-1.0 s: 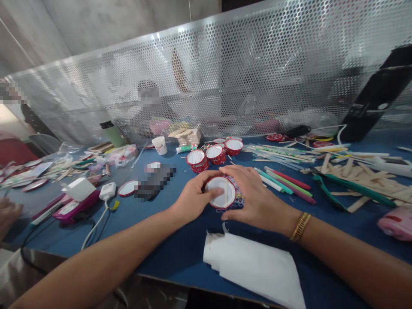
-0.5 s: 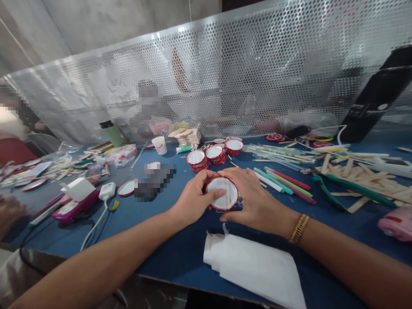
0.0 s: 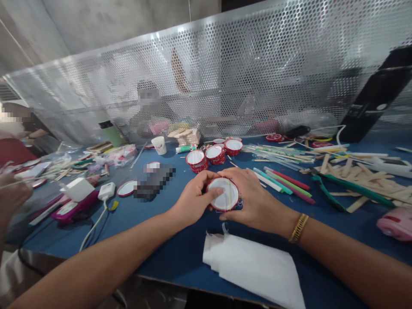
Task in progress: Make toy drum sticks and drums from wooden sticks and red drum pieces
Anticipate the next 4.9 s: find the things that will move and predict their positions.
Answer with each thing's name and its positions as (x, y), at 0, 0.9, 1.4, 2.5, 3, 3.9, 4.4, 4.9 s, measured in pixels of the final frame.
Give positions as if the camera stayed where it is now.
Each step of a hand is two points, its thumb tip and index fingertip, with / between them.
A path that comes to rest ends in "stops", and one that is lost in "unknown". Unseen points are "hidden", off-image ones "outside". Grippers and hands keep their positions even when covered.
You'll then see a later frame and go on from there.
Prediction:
white drum disc with red rim: (223, 194) (221, 191) (221, 192) (217, 185) (225, 197) (214, 183) stops
left hand: (225, 188)/(221, 181) (225, 184)/(220, 178) (226, 185)/(220, 178) (220, 180)/(215, 174) (228, 190)/(224, 181) (212, 179)/(213, 170) (212, 181)/(213, 171) (212, 183)/(215, 177)
right hand: (219, 217)/(217, 178) (219, 213)/(218, 175) (219, 213)/(218, 175) (222, 196)/(222, 190) (226, 189)/(227, 186) (246, 181)/(243, 185) (238, 181)/(239, 185) (237, 177)/(241, 183)

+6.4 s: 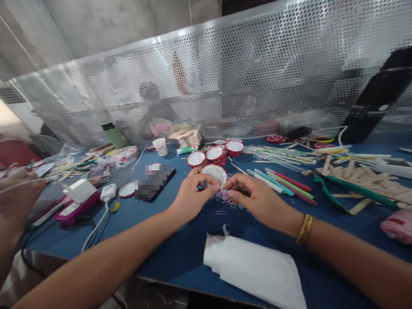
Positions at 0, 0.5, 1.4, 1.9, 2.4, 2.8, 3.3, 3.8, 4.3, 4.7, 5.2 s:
white drum disc with red rim: (214, 178) (213, 177) (210, 174) (213, 176) (216, 178) (210, 175) (219, 183) (227, 194) (228, 195) (214, 177) (210, 174)
small rubber band: (221, 188) (234, 183) (235, 183) (224, 189) (223, 190) (216, 195) (226, 179) (225, 194) (226, 195) (215, 179) (211, 175)
left hand: (219, 186)/(219, 191) (216, 186)/(222, 182) (212, 182)/(217, 178) (222, 188)/(220, 184) (221, 189)/(220, 193) (215, 182)/(215, 189) (219, 186)/(210, 174) (226, 192)/(217, 184) (228, 191)/(218, 184) (214, 176)/(205, 172) (211, 173)/(202, 170)
right hand: (226, 191)/(226, 192) (239, 185)/(238, 187) (236, 184)/(236, 188) (227, 191)/(227, 195) (227, 192)/(229, 197) (227, 206)/(219, 209) (230, 200)/(228, 161) (223, 215)/(220, 173) (222, 219)/(220, 179) (222, 194)/(213, 196) (219, 199)/(207, 189)

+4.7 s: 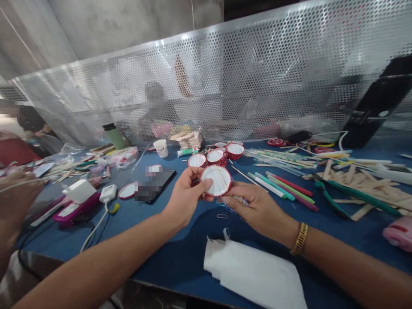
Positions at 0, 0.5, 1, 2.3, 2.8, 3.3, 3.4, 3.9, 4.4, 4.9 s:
white drum disc with red rim: (216, 180) (211, 177) (213, 181) (224, 197) (224, 198) (224, 199) (224, 199) (210, 177) stops
small rubber band: (216, 182) (213, 179) (214, 183) (222, 190) (223, 191) (223, 191) (223, 191) (211, 180) stops
left hand: (216, 179)/(206, 175) (213, 176)/(203, 173) (214, 180)/(204, 175) (225, 193)/(217, 187) (225, 193)/(218, 187) (225, 195)/(219, 188) (225, 195)/(219, 187) (210, 177)/(201, 171) stops
right hand: (223, 198)/(214, 200) (220, 203)/(209, 192) (221, 205)/(206, 199) (236, 186)/(224, 172) (237, 184)/(224, 172) (237, 185)/(223, 173) (237, 185)/(223, 173) (226, 193)/(220, 177) (225, 197)/(222, 185) (224, 198)/(220, 186)

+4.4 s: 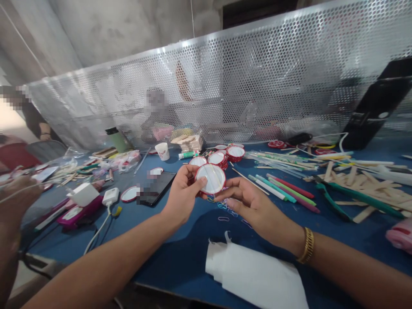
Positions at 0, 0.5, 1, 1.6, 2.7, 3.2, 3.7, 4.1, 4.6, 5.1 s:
white drum disc with red rim: (210, 179) (211, 180) (219, 188) (210, 181) stops
left hand: (210, 177)/(202, 173) (211, 179)/(203, 174) (218, 185)/(211, 179) (210, 178)/(210, 177) (208, 177)/(208, 178) (209, 178)/(208, 179) (208, 178)/(209, 180) (208, 179)/(208, 179) stops
right hand: (227, 199)/(223, 188) (226, 201)/(222, 189) (228, 193)/(224, 179) (245, 179)/(241, 180) (234, 188)/(232, 190) (235, 186)/(235, 189) (233, 190)/(232, 192) (235, 183)/(235, 187) (240, 177)/(240, 180) (251, 166)/(250, 156)

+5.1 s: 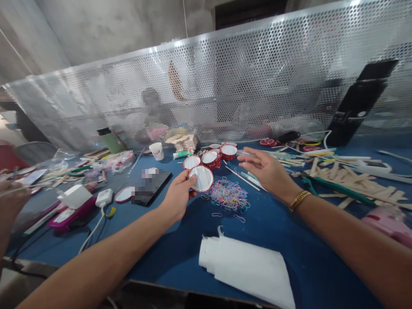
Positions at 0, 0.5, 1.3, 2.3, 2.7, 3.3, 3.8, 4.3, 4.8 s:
small rubber band: hidden hidden hidden (224, 180) (219, 181) (218, 183) (217, 182) (210, 185) (204, 187)
left hand: (200, 177)/(200, 175) (200, 176)/(200, 175) (199, 175)/(198, 175) (202, 185)/(199, 177) (199, 186)/(210, 186) (211, 189)/(213, 182) (212, 188)/(213, 182) (211, 188)/(210, 190) (201, 180)/(202, 183)
right hand: (242, 164)/(240, 155) (239, 177)/(228, 171) (220, 179)/(216, 180) (233, 180)/(227, 181) (232, 181)/(223, 172) (231, 179)/(221, 173) (225, 180)/(218, 171) (215, 186)/(212, 187) (216, 196)/(212, 200)

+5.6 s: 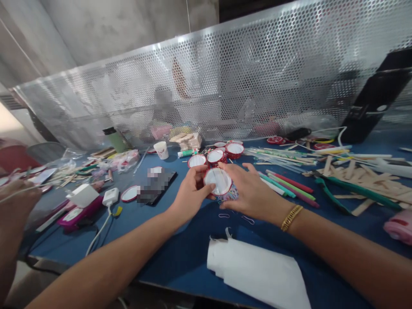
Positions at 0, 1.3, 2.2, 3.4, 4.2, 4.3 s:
white drum disc with red rim: (218, 181) (222, 197) (207, 170) (223, 190) (225, 195) (224, 192)
small rubber band: (218, 183) (220, 197) (208, 175) (222, 190) (217, 182) (221, 190)
left hand: (216, 184)/(210, 170) (220, 189)/(217, 197) (205, 169)/(198, 175) (218, 183)/(211, 187) (219, 188)/(216, 193) (217, 186)/(215, 189)
right hand: (219, 201)/(217, 168) (217, 218)/(217, 186) (217, 194)/(212, 197) (220, 185)/(212, 179) (228, 174)/(219, 171) (224, 177)/(217, 175)

